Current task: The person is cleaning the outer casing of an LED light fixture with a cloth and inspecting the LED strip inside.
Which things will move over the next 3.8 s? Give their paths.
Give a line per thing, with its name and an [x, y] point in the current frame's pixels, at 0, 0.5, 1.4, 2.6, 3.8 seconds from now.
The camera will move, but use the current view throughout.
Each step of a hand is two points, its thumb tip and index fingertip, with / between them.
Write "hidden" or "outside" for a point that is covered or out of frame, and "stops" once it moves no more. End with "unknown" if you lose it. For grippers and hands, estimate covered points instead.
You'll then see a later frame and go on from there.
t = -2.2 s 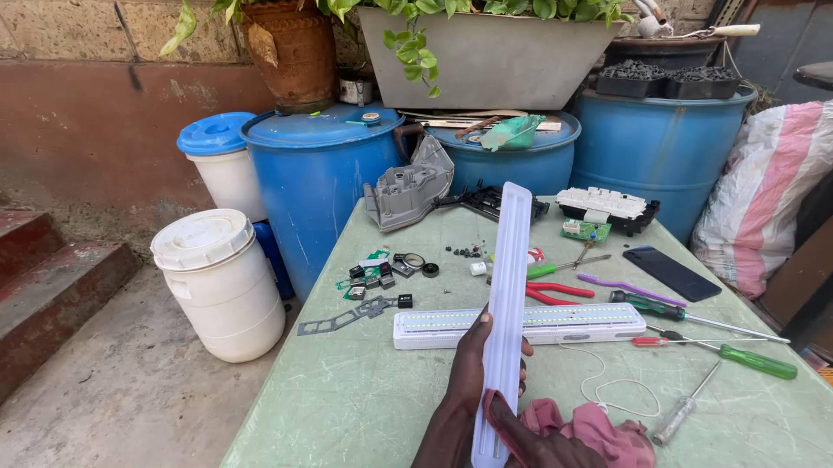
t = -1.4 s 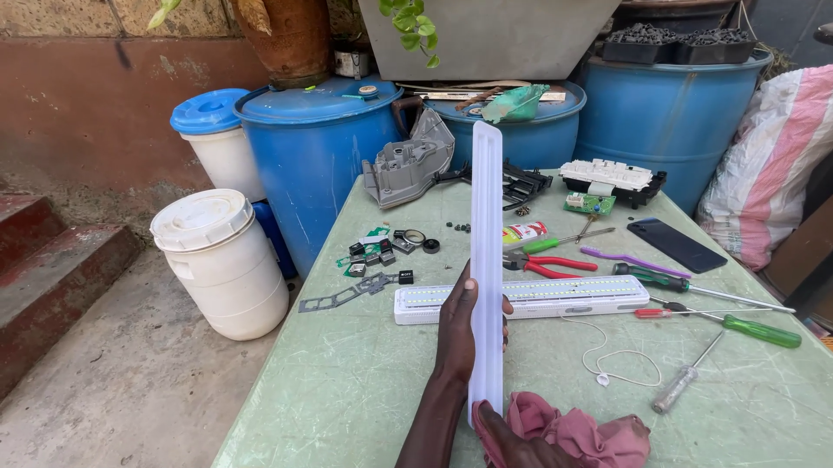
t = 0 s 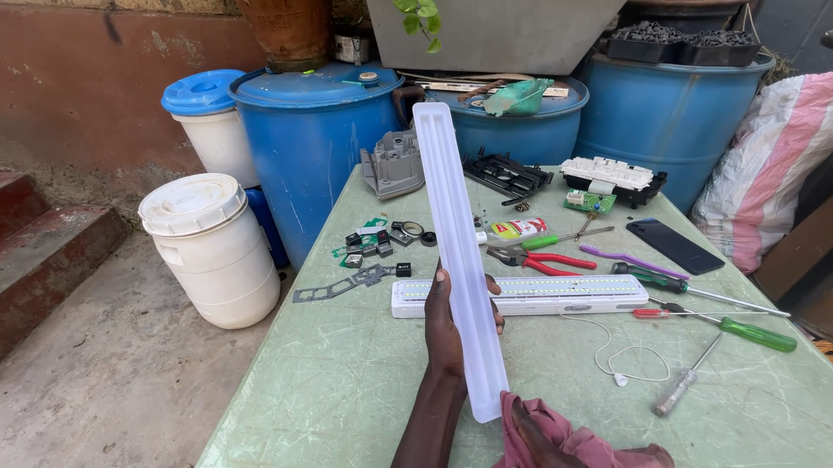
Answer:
long frosted white light cover: [459, 260] [475, 270] [500, 290] [492, 294] [501, 282]
pink cloth: [586, 435] [594, 435] outside [723, 384] [522, 372]
clear-handled screwdriver: [681, 383] [681, 383] [803, 400] [676, 301] [676, 301]
left hand: [444, 272]/[472, 253] [456, 272]/[476, 254] [485, 283]/[506, 274] [471, 283]/[499, 285] [473, 281]/[527, 313]

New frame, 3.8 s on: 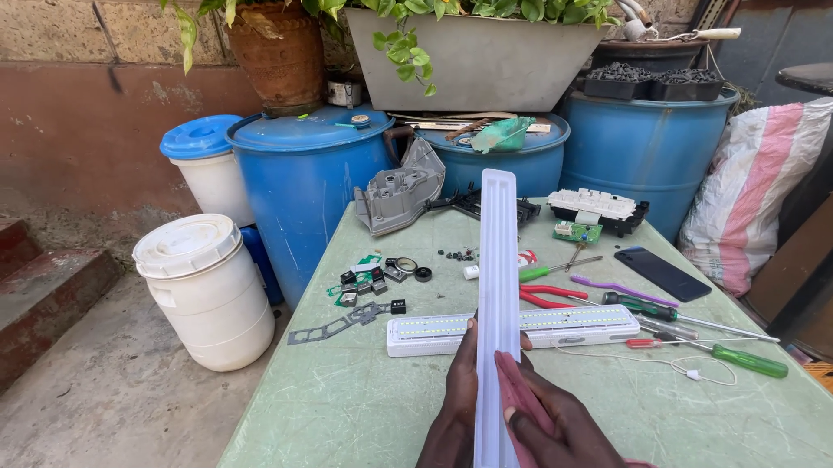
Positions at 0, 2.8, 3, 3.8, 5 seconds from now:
long frosted white light cover: [498, 319] [543, 331] [542, 330] [534, 340] [539, 340]
pink cloth: [525, 409] [606, 400] [606, 402] [600, 403] [618, 397]
left hand: [471, 318]/[526, 349] [491, 370]/[530, 367] [489, 369]/[529, 367] [491, 371]/[530, 366] [497, 375]/[526, 356]
right hand: [511, 413]/[496, 353] [591, 324]/[568, 262] [590, 315]/[572, 255] [580, 322]/[554, 277] [592, 303]/[585, 255]

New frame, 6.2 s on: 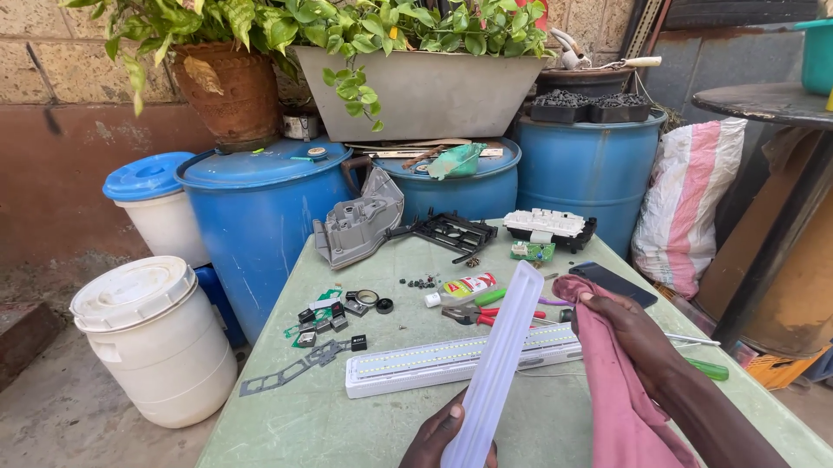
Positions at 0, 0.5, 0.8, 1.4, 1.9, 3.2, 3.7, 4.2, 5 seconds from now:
long frosted white light cover: [497, 367] [490, 365] [476, 363] [479, 377] [474, 382] [446, 388] [429, 391] [422, 388] [446, 372]
pink cloth: [618, 390] [622, 393] [581, 410] [565, 442] [598, 454] outside outside outside outside
left hand: [458, 403]/[493, 383] [452, 401]/[486, 382] [441, 395]/[481, 387] [451, 399]/[484, 387] [450, 396]/[483, 388] [428, 383]/[459, 385] [407, 380]/[439, 380] [400, 376]/[430, 366] [418, 381]/[469, 383]
right hand: [581, 296]/[568, 305] [574, 310]/[560, 305] [535, 333]/[525, 333] [507, 379]/[493, 370] [501, 395]/[486, 391] outside unknown

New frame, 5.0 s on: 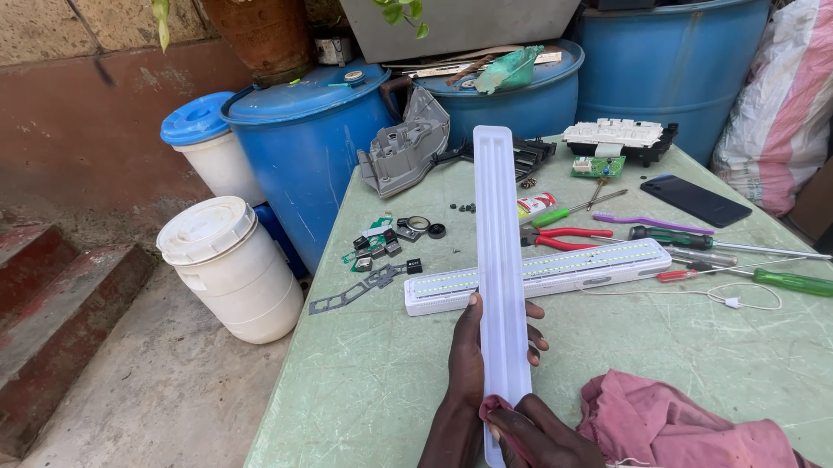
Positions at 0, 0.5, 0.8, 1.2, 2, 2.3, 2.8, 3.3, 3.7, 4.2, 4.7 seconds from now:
long frosted white light cover: [502, 286] [511, 273] [511, 290] [522, 289] [500, 285] [507, 293] [521, 296] [520, 295] [515, 298] [509, 293] [525, 256]
pink cloth: [664, 423] [638, 405] [597, 348] [561, 341] [628, 366] [622, 373] [634, 368] [638, 374] [633, 384] [620, 373] [625, 372]
left hand: [473, 295]/[527, 298] [487, 300]/[519, 283] [521, 307]/[499, 273] [520, 312]/[522, 285] [472, 292]/[499, 322] [451, 298]/[519, 288] [460, 301]/[511, 330] [478, 298]/[536, 289] [489, 299]/[504, 332] [485, 290]/[502, 320] [501, 255]/[494, 296]
right hand: [502, 432]/[487, 403] [502, 382]/[501, 341] [590, 307]/[581, 280] [542, 305]/[537, 284] [530, 377]/[521, 363] [506, 379]/[502, 380] [506, 335]/[506, 338] [518, 288]/[518, 294] [506, 355]/[510, 354] [509, 387]/[515, 388] [518, 325]/[531, 343]

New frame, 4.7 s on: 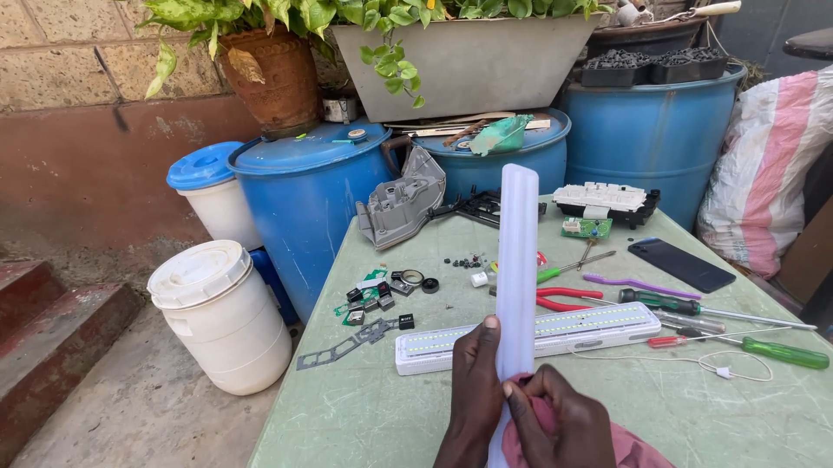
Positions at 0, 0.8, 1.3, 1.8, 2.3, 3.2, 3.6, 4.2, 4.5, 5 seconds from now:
long frosted white light cover: [515, 319] [561, 321] [551, 308] [566, 322] [504, 332] [417, 316] [412, 313] [417, 317] [419, 315] [433, 296]
pink cloth: [618, 445] [608, 395] [579, 369] [652, 361] [626, 402] [639, 443] [641, 451] [649, 457] [644, 456] [653, 459]
left hand: [492, 317]/[485, 359] [534, 307]/[568, 315] [535, 312]/[562, 322] [548, 345]/[570, 355] [490, 320]/[510, 340] [439, 317]/[467, 303] [422, 326]/[470, 317] [424, 326]/[473, 321] [428, 324]/[477, 319] [440, 315]/[497, 310]
right hand: [509, 390]/[523, 410] [597, 284]/[601, 295] [564, 329]/[572, 342] [600, 228]/[598, 229] [522, 397]/[512, 375] [521, 403]/[518, 392] [503, 411]/[492, 401] [517, 413]/[496, 402] [518, 413]/[506, 394] [522, 408]/[519, 390]

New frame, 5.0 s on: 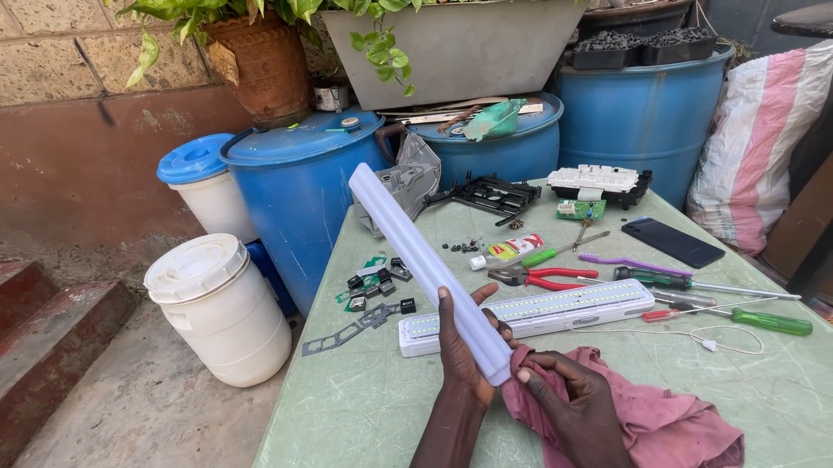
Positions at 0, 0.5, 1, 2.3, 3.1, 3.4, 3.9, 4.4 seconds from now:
long frosted white light cover: [432, 273] [463, 268] [514, 277] [556, 278] [546, 273] [555, 278] [551, 295] [552, 279]
pink cloth: [644, 416] [627, 406] [632, 401] [580, 340] [612, 353] [620, 358] stops
left hand: [439, 291]/[494, 285] [457, 293]/[476, 321] [498, 304]/[526, 314] [529, 315]/[555, 307] [520, 355]/[499, 296] [490, 338]/[491, 287] [470, 342]/[481, 295] [476, 341]/[479, 283]
right hand: [520, 376]/[518, 360] [506, 368]/[505, 387] [528, 305]/[525, 330] [565, 256]/[570, 282] [648, 297]/[634, 307] [656, 301]/[644, 313] [659, 303]/[646, 306] [658, 299]/[640, 304]

